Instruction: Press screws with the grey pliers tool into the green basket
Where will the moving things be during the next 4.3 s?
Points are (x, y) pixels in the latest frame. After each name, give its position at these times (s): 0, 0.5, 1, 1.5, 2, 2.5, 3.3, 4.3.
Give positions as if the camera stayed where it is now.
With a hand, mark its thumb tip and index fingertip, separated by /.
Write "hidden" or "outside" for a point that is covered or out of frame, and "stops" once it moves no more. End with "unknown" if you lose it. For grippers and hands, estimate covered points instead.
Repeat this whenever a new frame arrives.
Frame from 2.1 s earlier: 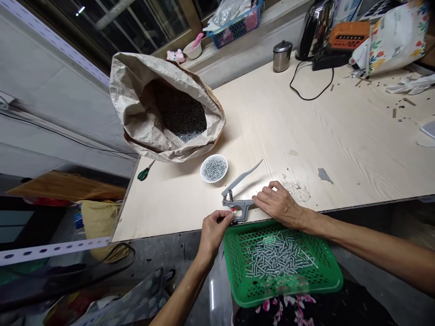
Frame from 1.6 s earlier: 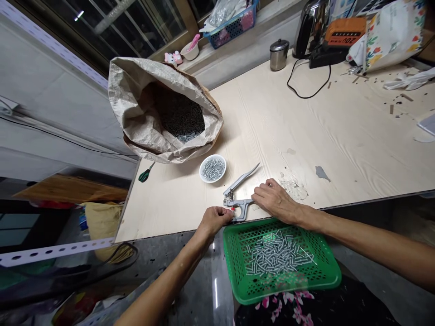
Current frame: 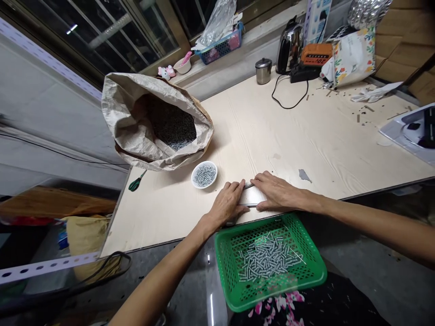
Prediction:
grey metal pliers: (243, 199) (246, 199) (233, 204) (229, 197) (230, 194) (229, 193) (226, 198) (229, 202)
small silver screw: hidden hidden hidden hidden hidden hidden (217, 210) (222, 218)
left hand: (248, 207)/(249, 181) (254, 198)/(250, 202) (219, 207)/(214, 219) (209, 214)/(209, 220) (201, 177)/(203, 177) (203, 167)/(204, 169) (218, 208)/(218, 209) (226, 216)/(219, 226)
right hand: (258, 206)/(251, 187) (252, 197)/(256, 201) (248, 207)/(246, 201) (244, 194)/(246, 199) (243, 193)/(247, 196) (241, 192)/(244, 196) (242, 197)/(244, 201) (243, 200)/(247, 205)

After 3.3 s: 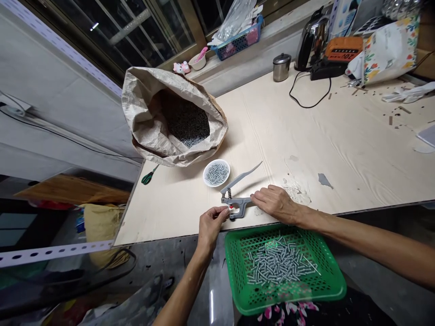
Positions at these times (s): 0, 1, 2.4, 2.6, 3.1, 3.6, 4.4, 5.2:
grey metal pliers: (239, 197) (241, 202) (242, 202) (242, 202) (243, 202) (250, 199) (254, 196) (239, 192)
small silver screw: (229, 209) (234, 218) (234, 218) (234, 218) (235, 218) hidden hidden hidden
left hand: (231, 208)/(230, 209) (238, 217)/(230, 226) (240, 217)/(232, 225) (240, 217)/(232, 225) (241, 216)/(233, 225) (252, 207)/(250, 193) (258, 201)/(254, 194) (224, 214)/(223, 218)
right hand: (256, 198)/(257, 202) (256, 202)/(260, 206) (254, 202)/(256, 203) (257, 210)/(251, 191) (260, 208)/(252, 185) (261, 207)/(257, 193) (259, 199)/(259, 194) (254, 190)/(256, 193)

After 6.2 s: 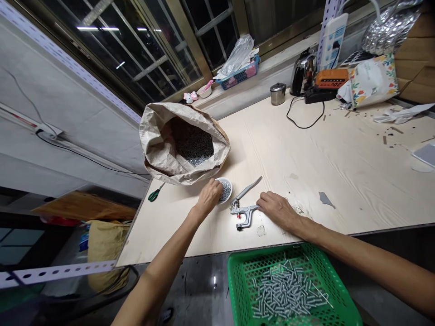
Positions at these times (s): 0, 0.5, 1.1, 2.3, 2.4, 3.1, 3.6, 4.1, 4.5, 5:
grey metal pliers: (245, 206) (245, 210) (245, 211) (247, 220) (247, 220) (246, 220) (256, 214) (259, 212) (247, 218) (244, 216)
small silver screw: hidden (232, 222) (238, 223) (241, 237) (242, 237) (241, 238) hidden hidden hidden hidden
left hand: (219, 189)/(222, 192) (234, 223)/(233, 222) (240, 222)/(238, 225) (248, 238)/(236, 244) (247, 238)/(236, 244) (247, 237)/(236, 245) (265, 223)/(261, 201) (264, 215)/(262, 211) (235, 228)/(233, 236) (236, 233)/(234, 237)
right hand: (260, 204)/(262, 208) (262, 209)/(264, 216) (263, 210)/(266, 217) (262, 217)/(265, 223) (262, 217)/(264, 223) (266, 224)/(255, 201) (270, 224)/(263, 208) (266, 213)/(266, 210) (264, 222)/(260, 216) (258, 218)/(260, 219)

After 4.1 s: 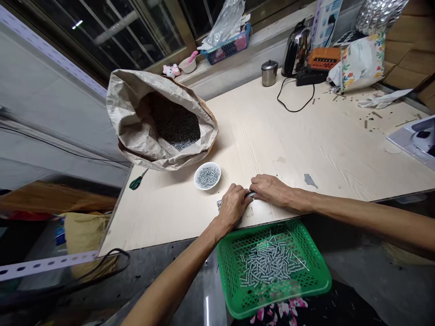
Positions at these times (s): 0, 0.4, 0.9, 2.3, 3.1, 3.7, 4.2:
grey metal pliers: (247, 196) (235, 202) (231, 200) (232, 201) (230, 204) (233, 204) (234, 204)
small silver screw: hidden hidden hidden (209, 182) (225, 221) stops
left hand: (251, 198)/(249, 194) (222, 211)/(221, 219) (224, 216)/(222, 220) (208, 183)/(208, 183) (227, 219)/(225, 222) (231, 222)/(226, 226) (233, 220)/(226, 227)
right hand: (253, 196)/(253, 193) (251, 204)/(247, 199) (245, 201)/(248, 202) (245, 200)/(246, 200) (247, 203)/(246, 208) (246, 199)/(251, 206) (246, 209)/(244, 197)

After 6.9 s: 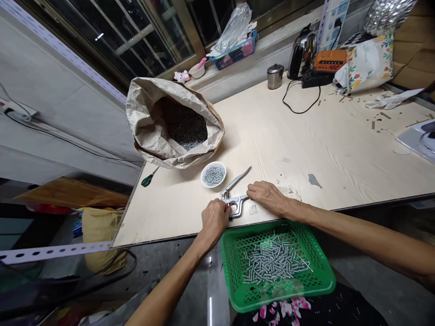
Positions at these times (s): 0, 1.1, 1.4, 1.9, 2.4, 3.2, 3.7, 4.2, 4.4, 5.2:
small silver screw: hidden hidden hidden (220, 205) (222, 203) (229, 209) (229, 213) (229, 217) (230, 217) hidden
left hand: (230, 208)/(227, 215) (214, 181)/(216, 185) (216, 180)/(217, 184) (222, 206)/(217, 208) (224, 203)/(221, 203) (234, 207)/(228, 212) (236, 212)/(229, 217) (237, 216)/(229, 222) (237, 217)/(228, 222) (235, 206)/(229, 206)
right hand: (252, 193)/(254, 199) (250, 193)/(253, 197) (250, 193)/(253, 197) (251, 195)/(255, 199) (251, 196)/(255, 200) (251, 197)/(255, 202) (251, 199)/(254, 203) (250, 207)/(251, 200) (252, 209)/(243, 184) (252, 204)/(248, 190)

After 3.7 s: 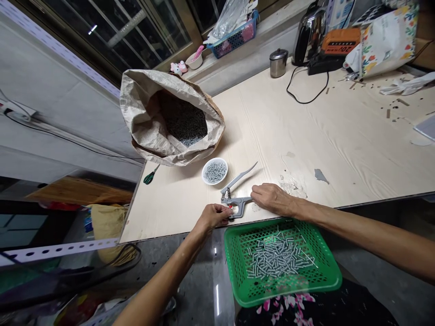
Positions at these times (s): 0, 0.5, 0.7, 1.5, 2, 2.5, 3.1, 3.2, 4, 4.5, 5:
grey metal pliers: (238, 197) (239, 199) (240, 199) (241, 198) (251, 194) (242, 198) (237, 196) (237, 194) (239, 186) stops
left hand: (239, 211)/(232, 215) (240, 215)/(231, 220) (240, 215)/(231, 220) (238, 204)/(231, 204) (256, 201)/(253, 184) (243, 196)/(241, 185) (234, 210)/(228, 219) (228, 207)/(225, 214) (219, 173)/(221, 174) (218, 171)/(220, 174) (232, 197)/(230, 201)
right hand: (254, 196)/(257, 201) (253, 205)/(253, 197) (255, 206)/(245, 181) (255, 202)/(250, 187) (263, 199)/(260, 186) (261, 203)/(255, 184) (254, 192)/(255, 195) (254, 189)/(256, 193) (256, 186)/(256, 189) (257, 185)/(257, 189) (258, 187)/(258, 193)

